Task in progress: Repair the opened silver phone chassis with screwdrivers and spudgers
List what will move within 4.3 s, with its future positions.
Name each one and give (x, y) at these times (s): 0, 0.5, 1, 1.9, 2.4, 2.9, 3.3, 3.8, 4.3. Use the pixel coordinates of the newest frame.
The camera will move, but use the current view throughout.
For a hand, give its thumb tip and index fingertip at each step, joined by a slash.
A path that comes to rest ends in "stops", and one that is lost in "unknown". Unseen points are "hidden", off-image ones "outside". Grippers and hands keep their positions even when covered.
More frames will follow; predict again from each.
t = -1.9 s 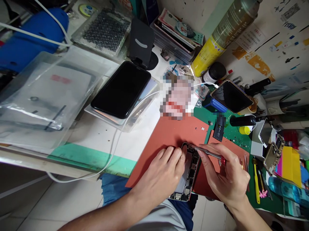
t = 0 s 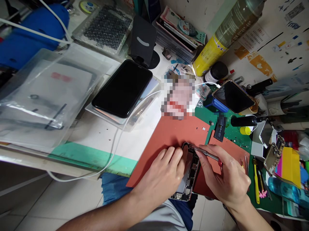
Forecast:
silver screwdriver with red cap: (207, 153) (207, 151) (209, 151) (208, 152) (208, 152) (209, 152) (246, 161) (236, 165) (232, 164)
left hand: (176, 166)/(180, 158) (177, 166)/(180, 161) (177, 165)/(181, 159) (177, 166)/(179, 161) (176, 166)/(179, 162) (177, 165)/(181, 158) (185, 165)/(187, 151) (185, 164)/(188, 152) (185, 164)/(189, 150)
right hand: (202, 150)/(206, 145) (200, 146)/(206, 150) (201, 146)/(206, 150) (200, 148)/(203, 153) (199, 149)/(202, 152) (202, 149)/(205, 151) (240, 158)/(261, 160) (232, 165)/(244, 165) (224, 163)/(236, 161)

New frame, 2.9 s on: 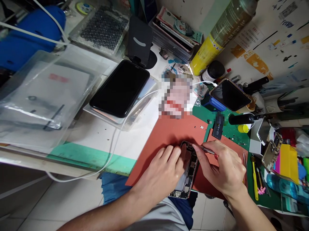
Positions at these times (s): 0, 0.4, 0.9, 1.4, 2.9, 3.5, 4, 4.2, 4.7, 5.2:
silver screwdriver with red cap: (207, 150) (243, 157) (233, 162) (229, 161) (208, 156) (204, 161) (207, 164) stops
left hand: (176, 164)/(180, 157) (184, 163)/(186, 149) (183, 163)/(186, 151) (184, 162)/(187, 148) (177, 157)/(182, 154) (177, 159)/(182, 161) (179, 159)/(183, 163) (179, 160)/(183, 163) (180, 159)/(183, 163) (182, 161)/(184, 161)
right hand: (199, 147)/(203, 149) (237, 155)/(257, 156) (229, 162)/(241, 162) (222, 160)/(234, 158) (212, 154)/(216, 151) (210, 158)/(212, 155) (212, 164)/(217, 160) stops

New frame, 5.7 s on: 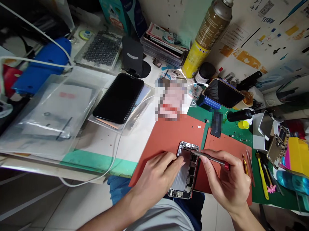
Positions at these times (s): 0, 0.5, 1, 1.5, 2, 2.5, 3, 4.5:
silver screwdriver with red cap: (208, 157) (202, 153) (199, 152) (198, 150) (197, 150) (198, 149) (198, 150) (205, 146)
left hand: (178, 164)/(184, 161) (173, 164)/(183, 162) (173, 165)/(180, 165) (173, 165)/(179, 168) (173, 166)/(179, 168) (173, 165)/(179, 168) (173, 165)/(179, 167) (173, 164)/(181, 164)
right hand: (203, 161)/(212, 153) (198, 156)/(201, 148) (198, 154)/(197, 149) (192, 148)/(193, 148) (192, 148)/(192, 150) (192, 148)/(192, 149) (192, 147)/(193, 152) (197, 144)/(201, 145)

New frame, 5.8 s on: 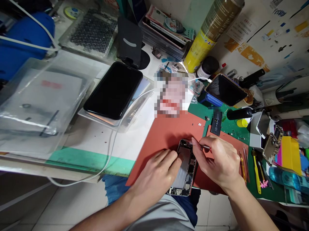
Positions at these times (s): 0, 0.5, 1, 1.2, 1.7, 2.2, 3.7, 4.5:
silver screwdriver with red cap: (205, 146) (206, 147) (207, 147) (207, 146) (210, 148) (207, 148) (204, 150) (245, 162)
left hand: (172, 163)/(177, 168) (173, 162)/(178, 167) (172, 162)/(180, 163) (172, 161)/(180, 165) (173, 162)/(180, 164) (173, 162)/(180, 164) (174, 162)/(180, 163) (182, 155)/(187, 143)
right hand: (196, 141)/(199, 148) (195, 141)/(200, 147) (195, 140)/(199, 148) (196, 143)/(197, 149) (199, 144)/(204, 148) (198, 145)/(203, 148) (195, 146)/(198, 152) (235, 166)/(237, 162)

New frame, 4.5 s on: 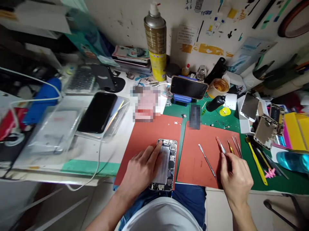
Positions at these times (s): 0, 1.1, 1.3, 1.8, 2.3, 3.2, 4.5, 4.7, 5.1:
small black phone component: hidden (178, 157) (178, 159) (174, 160) (188, 136) hidden (164, 173) (166, 173) (167, 171)
left hand: (160, 154)/(162, 143) (157, 189)/(160, 166) (158, 192)/(159, 167) (160, 189)/(159, 168) (157, 187)/(157, 168) (153, 168)/(154, 163) (155, 173)/(165, 172) (156, 175)/(166, 172) (158, 177)/(166, 173)
right hand: (222, 157)/(223, 153) (176, 162)/(179, 159) (175, 163)/(178, 160) (172, 161)/(171, 165) (191, 136)/(189, 138) (174, 123)/(170, 124) (162, 174)/(163, 172) (165, 173)/(165, 172) (166, 171)/(165, 172)

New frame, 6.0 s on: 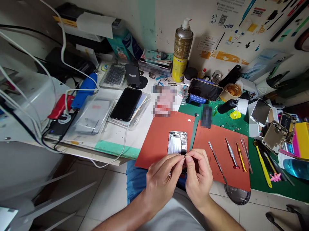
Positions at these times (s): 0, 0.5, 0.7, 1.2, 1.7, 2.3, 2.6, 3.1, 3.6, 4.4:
small black phone component: (184, 155) (184, 154) (184, 154) (182, 155) (186, 133) (179, 133) (179, 133) hidden hidden hidden
left hand: (181, 162)/(185, 159) (180, 162)/(184, 159) (180, 163)/(184, 160) (180, 160)/(184, 160) (177, 176)/(177, 160) (174, 176)/(176, 159) (174, 175)/(175, 159) (174, 153)/(176, 142) (173, 141)/(181, 134) (174, 140)/(180, 135)
right hand: (189, 157)/(184, 158) (190, 155)/(184, 159) (190, 155)/(184, 159) (188, 157)/(182, 157) (190, 136)/(186, 136) (183, 133)/(180, 132) (185, 134)/(179, 132) (198, 148)/(195, 146) (195, 156)/(191, 154) (213, 165)/(211, 163)

